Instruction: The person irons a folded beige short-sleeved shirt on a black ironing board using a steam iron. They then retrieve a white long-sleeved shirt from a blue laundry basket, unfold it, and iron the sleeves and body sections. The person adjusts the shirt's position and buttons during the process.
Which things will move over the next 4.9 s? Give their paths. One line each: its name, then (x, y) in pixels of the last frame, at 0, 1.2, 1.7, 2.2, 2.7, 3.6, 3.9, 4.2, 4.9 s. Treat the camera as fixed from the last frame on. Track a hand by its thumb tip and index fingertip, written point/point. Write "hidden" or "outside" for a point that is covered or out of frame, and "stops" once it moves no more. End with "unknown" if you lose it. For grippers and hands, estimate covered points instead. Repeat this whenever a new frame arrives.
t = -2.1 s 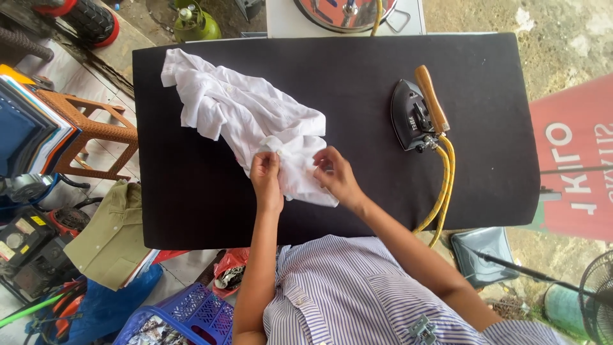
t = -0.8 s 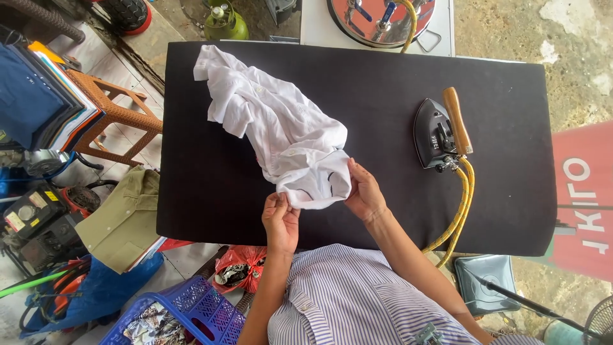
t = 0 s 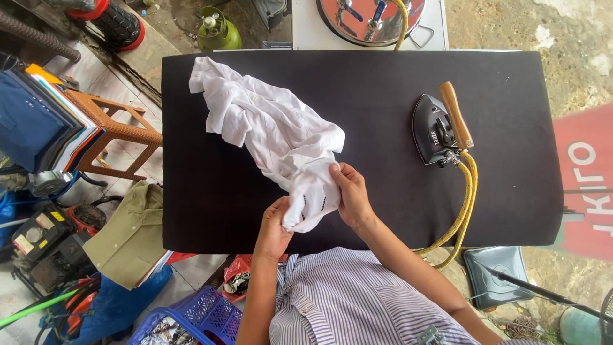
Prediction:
white long-sleeved shirt: (274, 132) (267, 134) (271, 132) (270, 131) (271, 129) (268, 131) (268, 142) (272, 181) (302, 159)
left hand: (292, 198)/(297, 201) (278, 185)/(290, 187) (282, 180)/(289, 175) (273, 183)/(276, 170) (298, 200)/(292, 193) (319, 204)/(319, 202) (324, 230)/(318, 235) (293, 296)/(295, 289) (227, 155)/(224, 155)
right hand: (333, 164)/(330, 173) (335, 164)/(326, 172) (328, 192)/(337, 184) (342, 179)/(348, 175) (352, 176)/(356, 162) (339, 181)/(332, 159) (331, 189)/(331, 155) (309, 165)/(308, 164) (351, 219)/(354, 216)

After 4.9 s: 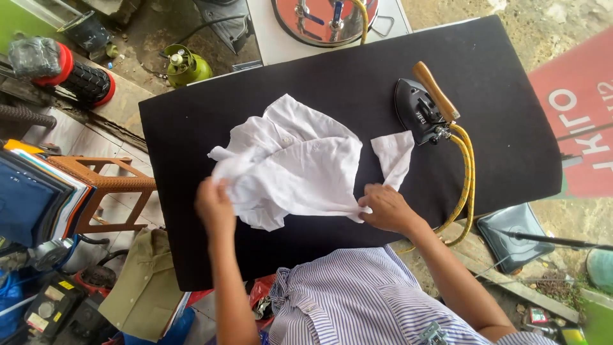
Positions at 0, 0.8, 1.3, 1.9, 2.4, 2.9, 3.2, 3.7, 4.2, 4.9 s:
white long-sleeved shirt: (297, 168) (264, 118) (258, 149) (259, 159) (259, 154) (256, 164) (257, 163) stops
black steam iron with wooden handle: (421, 108) (421, 108) (421, 108) (421, 108) (421, 108) (421, 108) (421, 108) (421, 108) (417, 108) (352, 186)
left hand: (222, 182)/(219, 182) (167, 65)/(159, 68) (180, 208)/(178, 205) (248, 178)/(245, 177) (283, 138)/(282, 145) (284, 208)/(288, 205) (283, 228)/(290, 224) (331, 199)/(319, 177) (323, 211)/(303, 194) (230, 212)/(219, 223)
right hand: (359, 215)/(362, 211) (455, 167)/(453, 158) (438, 177)/(440, 169) (440, 180)/(444, 182) (448, 170)/(451, 174) (431, 192)/(429, 183) (432, 195)/(431, 194) (383, 185)/(390, 166) (427, 103)/(428, 93) (353, 188)/(354, 186)

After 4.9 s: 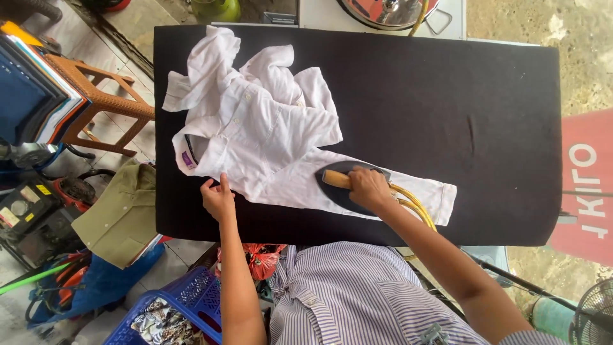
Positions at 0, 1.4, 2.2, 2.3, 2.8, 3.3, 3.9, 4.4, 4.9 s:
white long-sleeved shirt: (268, 134) (266, 133) (264, 133) (264, 132) (263, 135) (264, 134) (262, 135) (257, 130) (295, 154)
black steam iron with wooden handle: (352, 185) (302, 194) (389, 199) (391, 197) (313, 193) (417, 207) (445, 208) (486, 179) (502, 166)
left hand: (224, 174)/(211, 181) (214, 178)/(216, 185) (216, 179)/(217, 186) (216, 179)/(218, 186) (213, 178)/(216, 184) (215, 179)/(218, 184) (214, 180)/(217, 185) (214, 154)/(205, 156) (306, 235)/(313, 242)
right hand: (354, 189)/(355, 186) (298, 210)/(299, 205) (397, 208)/(395, 200) (400, 205)/(399, 197) (311, 202)/(313, 196) (431, 205)/(434, 201) (462, 208)/(461, 204) (506, 176)/(508, 169) (377, 122)/(390, 95)

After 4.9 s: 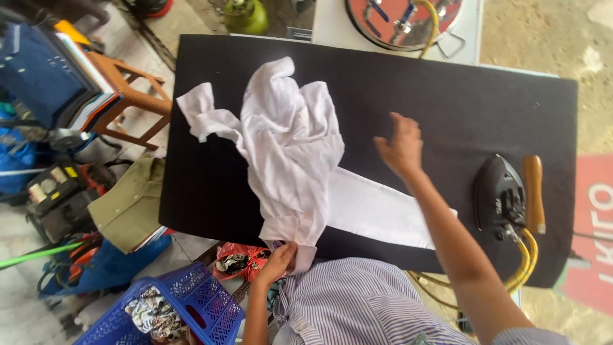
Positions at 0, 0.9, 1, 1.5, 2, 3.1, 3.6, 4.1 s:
white long-sleeved shirt: (292, 163) (255, 211) (272, 203) (217, 238) (281, 185) (287, 175) (286, 175) (297, 178)
left hand: (295, 243)/(303, 251) (261, 197)/(238, 181) (285, 220)/(278, 192) (115, 241)/(138, 224) (221, 123)/(229, 122) (246, 99)/(239, 105) (329, 186)/(328, 165) (310, 128)/(306, 124)
right hand: (378, 140)/(392, 114) (318, 243)/(317, 247) (313, 224)/(312, 190) (321, 300)/(321, 295) (426, 241)/(430, 224) (477, 213)/(485, 217) (468, 260)/(486, 248) (462, 228)/(462, 219)

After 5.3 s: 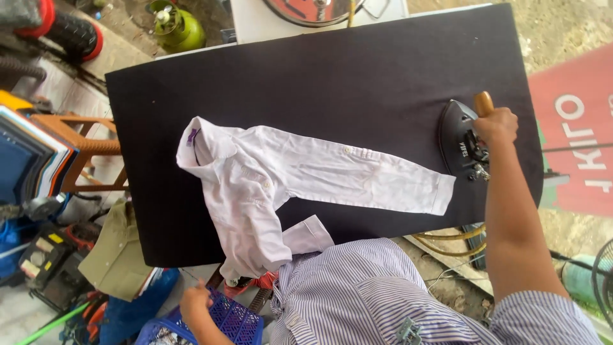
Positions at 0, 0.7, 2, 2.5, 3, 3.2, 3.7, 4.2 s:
white long-sleeved shirt: (263, 182) (274, 177) (264, 177) (261, 173) (266, 173) stops
black steam iron with wooden handle: (466, 137) (362, 187) (318, 178) (303, 158) (389, 189) (412, 186) (400, 180) (419, 191)
left hand: (198, 279)/(211, 296) (255, 129)/(256, 122) (238, 128)/(236, 130) stops
right hand: (476, 124)/(487, 120) (360, 187)/(363, 185) (310, 180)/(310, 178) (293, 155)/(295, 151) (392, 185)/(397, 183) (425, 176)/(432, 174) (405, 171)/(413, 165) (431, 183)/(439, 178)

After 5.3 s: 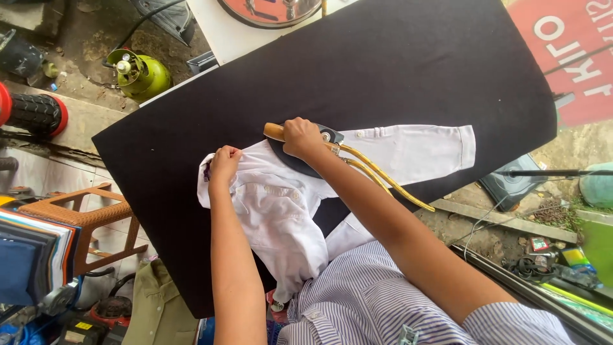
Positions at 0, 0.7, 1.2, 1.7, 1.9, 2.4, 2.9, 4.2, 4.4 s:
white long-sleeved shirt: (280, 192) (281, 190) (286, 186) (290, 189) (304, 186) (236, 190) (244, 196) (345, 182) (342, 179)
black steam iron with wooden handle: (303, 146) (417, 166) (458, 129) (473, 82) (485, 83) stops
left hand: (241, 152)/(239, 154) (239, 152)/(237, 154) (246, 158)/(243, 159) (267, 159)/(262, 156) (285, 147)/(282, 149) (156, 165)/(112, 159) (261, 249)/(262, 252) (304, 307)/(308, 312) (259, 245)/(255, 239)
right hand: (293, 143)/(291, 137) (421, 162)/(423, 157) (471, 112)/(473, 107) (486, 65)/(496, 25) (415, 117)/(415, 74) (310, 148)/(308, 147) (342, 156)/(346, 136) (409, 130)/(408, 113) (416, 150)/(412, 132)

